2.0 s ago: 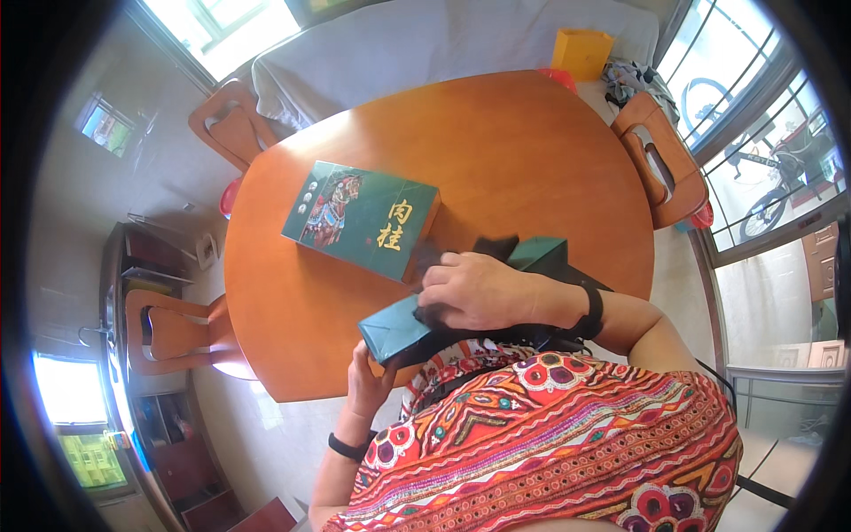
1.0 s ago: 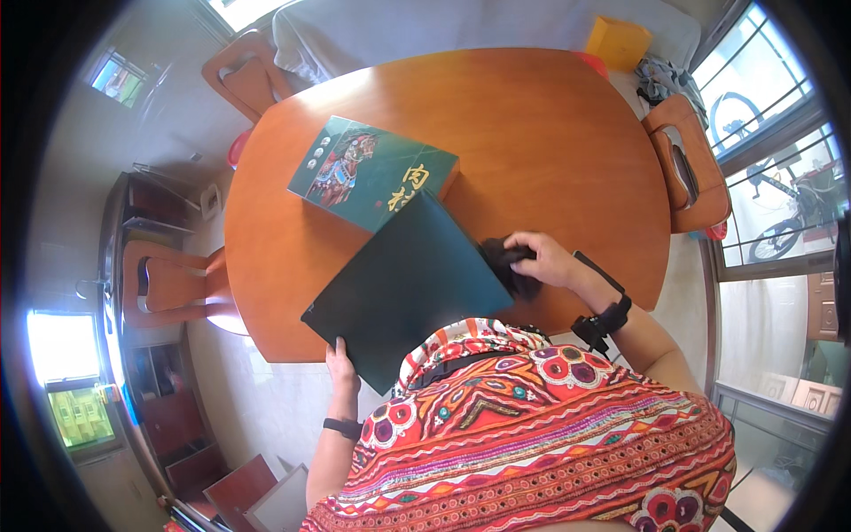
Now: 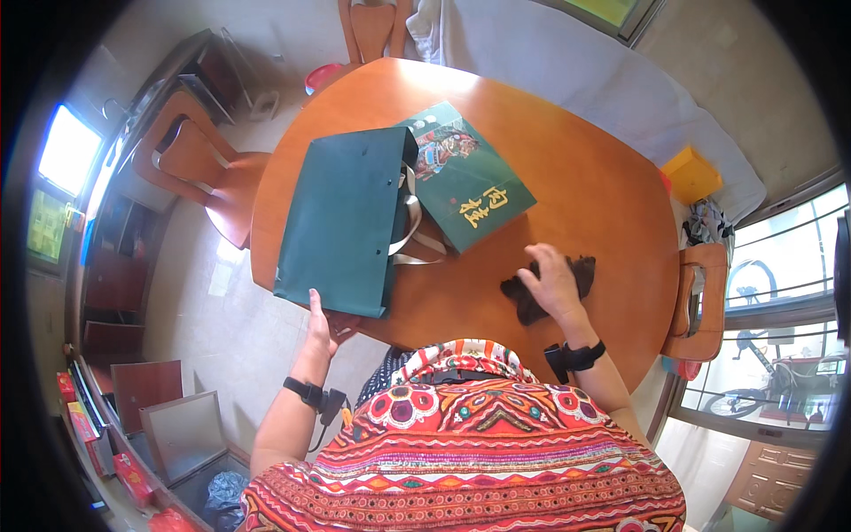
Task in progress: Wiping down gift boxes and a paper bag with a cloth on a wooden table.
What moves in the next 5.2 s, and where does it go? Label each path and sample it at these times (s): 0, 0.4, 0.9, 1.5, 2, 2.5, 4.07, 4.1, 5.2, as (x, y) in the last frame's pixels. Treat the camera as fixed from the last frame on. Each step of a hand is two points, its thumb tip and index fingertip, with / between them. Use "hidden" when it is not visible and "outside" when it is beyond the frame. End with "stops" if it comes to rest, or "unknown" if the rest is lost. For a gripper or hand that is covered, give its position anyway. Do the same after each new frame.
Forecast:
dark green paper bag: (346, 219) (334, 214) (334, 212) (327, 234) (351, 241) (380, 241) (349, 214) (348, 209) (373, 235)
green gift box: (465, 176) (465, 176) (452, 175) (462, 174) (480, 165) (495, 169) (533, 219) (533, 214) (519, 232)
left hand: (311, 285)/(343, 296) (355, 300)/(355, 307) (396, 257)/(404, 230) (374, 243)/(375, 223) (413, 261)/(418, 242) (455, 258)/(460, 225) (414, 173)/(404, 134) (415, 162)/(405, 122) (506, 209)/(511, 152)
right hand: (523, 270)/(531, 246) (500, 216)/(515, 200) (485, 227)/(503, 199) (517, 207)/(544, 182) (528, 211)/(555, 187) (546, 224)/(554, 214) (598, 262)/(585, 236) (599, 257)/(586, 232) (588, 256)/(563, 244)

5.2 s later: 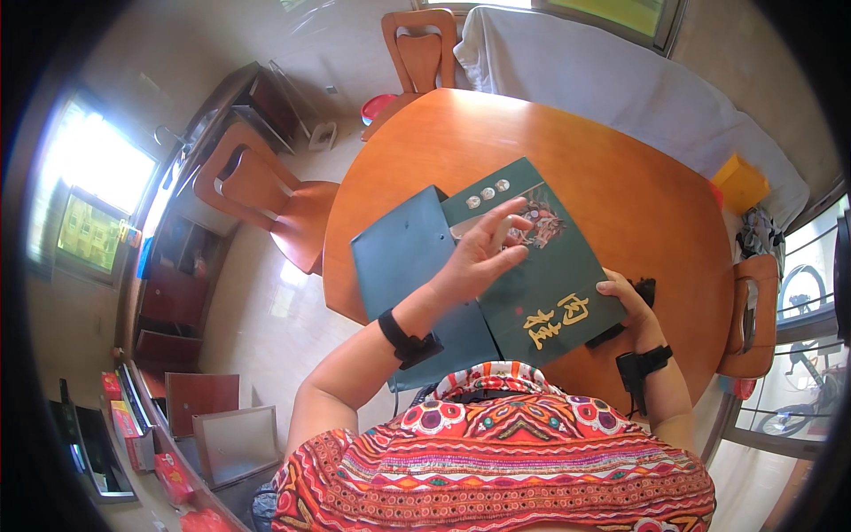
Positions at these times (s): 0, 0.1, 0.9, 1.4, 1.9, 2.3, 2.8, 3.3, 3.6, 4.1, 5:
dark green paper bag: (410, 273) (419, 276) (464, 244) (450, 257) (550, 255) (525, 240) (518, 238) (525, 240) (530, 238) (662, 284) (652, 440)
green gift box: (539, 263) (539, 268) (526, 233) (512, 249) (542, 184) (495, 225) (509, 227) (522, 227) (535, 243) (679, 293) (658, 430)
left hand: (522, 248)/(525, 196) (542, 272)/(550, 219) (543, 252)/(550, 225) (535, 185)/(541, 164) (480, 233)/(509, 188) (442, 251)/(477, 206) (429, 283)/(473, 227) (481, 255)/(496, 230) (484, 242)/(490, 201) (615, 345)/(653, 285) (636, 385)/(639, 368)
right hand: (601, 282)/(580, 271) (598, 285)/(577, 274) (563, 268)/(556, 259) (541, 280)/(542, 255) (595, 257)/(619, 197) (543, 291)/(552, 230) (545, 295)/(552, 251) (564, 260)/(544, 203) (527, 350)/(505, 296) (593, 310)/(599, 261) (656, 443)/(649, 438)

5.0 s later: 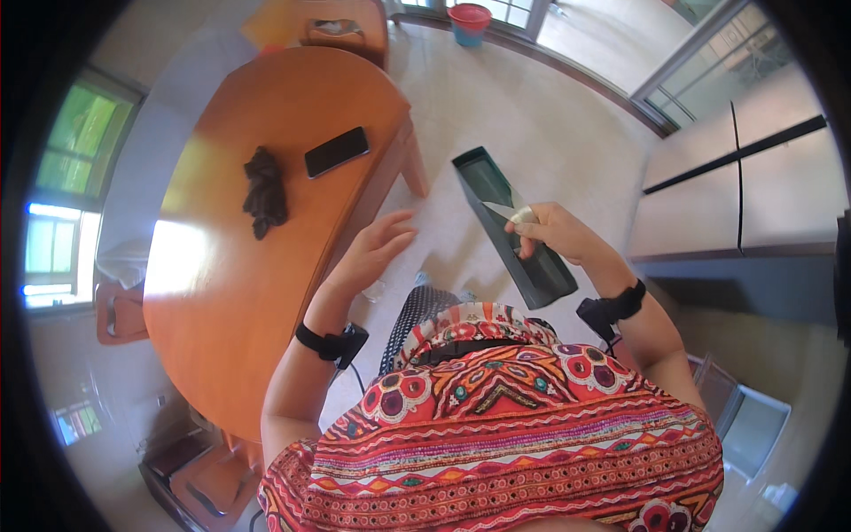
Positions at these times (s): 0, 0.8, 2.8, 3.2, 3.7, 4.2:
dark green paper bag: (512, 229) (549, 308) (541, 272) (515, 213) (500, 175) (449, 136)
left hand: (410, 235)/(412, 213) (340, 282)/(338, 274) (344, 317)/(343, 306) (358, 251)/(357, 245) (333, 233)/(332, 226) (265, 173)/(260, 175)
right hand: (517, 227)/(509, 229) (573, 328)/(572, 332) (552, 302)/(558, 310) (566, 225)/(572, 231) (537, 199)/(545, 202) (496, 152)/(503, 159)

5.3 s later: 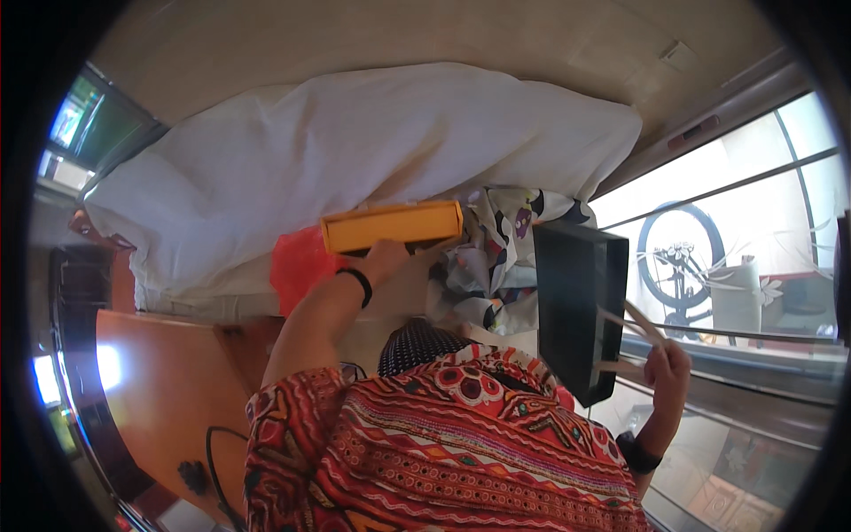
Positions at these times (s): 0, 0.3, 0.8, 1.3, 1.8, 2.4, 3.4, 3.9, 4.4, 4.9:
dark green paper bag: (580, 309) (531, 279) (309, 388) (339, 353) (551, 469) stops
green gift box: hidden (534, 290) (332, 370) hidden hidden hidden hidden hidden hidden hidden
yellow paper bag: (392, 231) (368, 334) (277, 426) (277, 454) (291, 451) (272, 444) (294, 443) (225, 449) (222, 434) (222, 441)
yellow gift box: (392, 225) (369, 322) (284, 412) (297, 432) (309, 433) (276, 434) (285, 437) (198, 454) (215, 453) (234, 450)
left hand: (392, 256)/(395, 256) (386, 338)/(384, 335) (315, 407)/(313, 405) (322, 432)/(322, 430) (335, 435)/(335, 435) (329, 434)/(329, 431) (331, 435)/(331, 432) (246, 416)/(235, 409) (214, 420)/(221, 402) (223, 420)/(228, 406)
right hand: (657, 343)/(654, 358) (599, 291)/(598, 299) (347, 352)/(354, 356) (385, 304)/(389, 302) (395, 328)/(401, 301) (348, 425)/(328, 393) (347, 423)/(338, 390) (278, 400)/(274, 372) (290, 393)/(288, 380) (291, 416)/(286, 398)

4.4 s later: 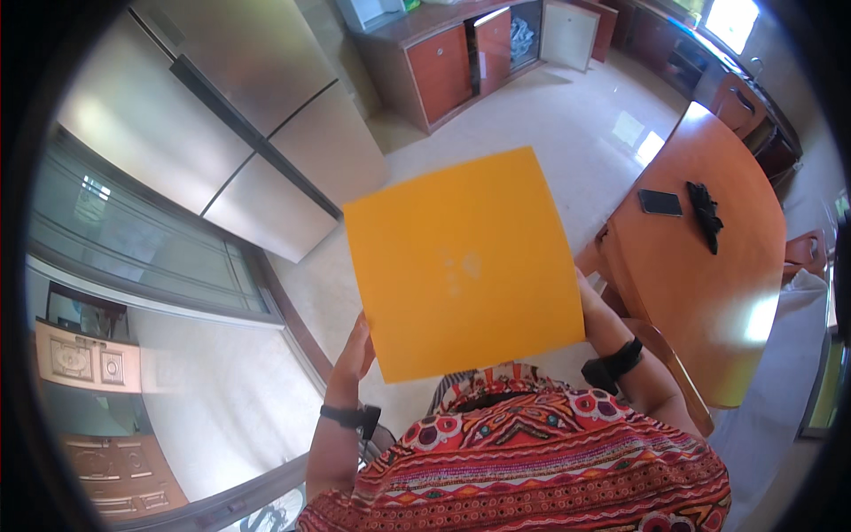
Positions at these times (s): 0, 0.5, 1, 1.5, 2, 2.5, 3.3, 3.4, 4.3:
dark brown cloth: (705, 215) (705, 215) (705, 215) (705, 215) (705, 215) (705, 215) (705, 215) (733, 249) (779, 262)
yellow paper bag: (463, 266) (459, 278) (460, 270) (463, 245) (448, 208) (489, 203) (557, 200) (567, 219) (608, 237)
yellow gift box: (498, 245) (544, 244) (589, 244) (689, 213) (693, 238) (695, 279) (722, 298) stops
left hand: (368, 308)/(375, 299) (381, 313)/(388, 303) (384, 308)/(391, 298) (381, 288)/(390, 283) (366, 249)/(381, 246) (398, 236)/(410, 233) (463, 227)/(472, 228) (472, 256)/(479, 253) (506, 296)/(500, 293)
right hand: (545, 259)/(533, 252) (558, 274)/(542, 262) (623, 261)/(607, 247) (727, 244)/(721, 238) (719, 266)/(710, 263) (709, 316)/(704, 318) (655, 246)/(674, 230) (651, 246)/(668, 229) (667, 236)/(669, 220)

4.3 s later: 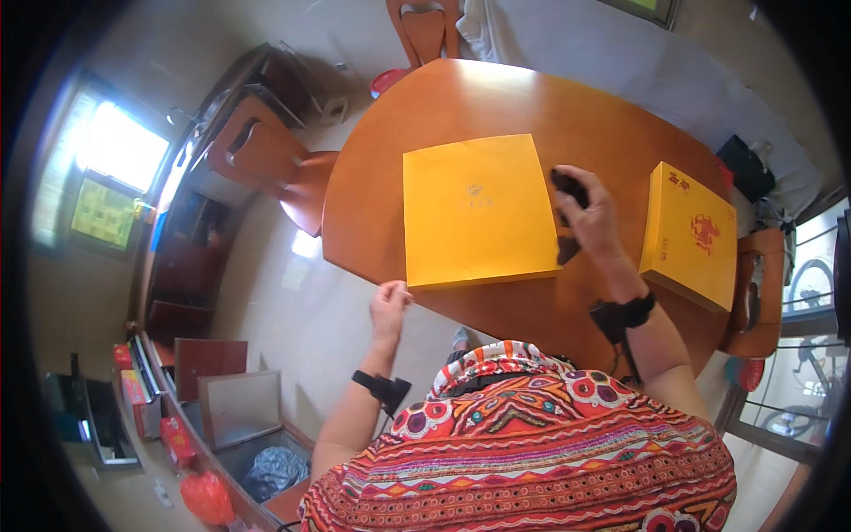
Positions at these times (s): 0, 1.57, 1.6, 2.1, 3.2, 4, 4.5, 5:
dark brown cloth: (569, 206) (476, 200) (482, 198) (468, 196) (474, 256) (545, 265) (483, 252) (473, 265)
yellow paper bag: (479, 210) (460, 233) (464, 232) (486, 207) (479, 220) (460, 217) (408, 184) (453, 133)
left hand: (411, 281)/(410, 278) (424, 259)/(414, 242) (424, 258)/(415, 241) (432, 241)/(429, 223) (433, 247)/(425, 232) (409, 242)/(414, 234) (414, 267)/(386, 218) (399, 228)/(382, 163)
right hand: (558, 192)/(559, 173) (486, 191)/(479, 173) (495, 191)/(489, 173) (451, 199)/(447, 175) (482, 294)/(462, 266) (552, 261)/(558, 231) (473, 261)/(471, 201) (481, 293)/(449, 212)

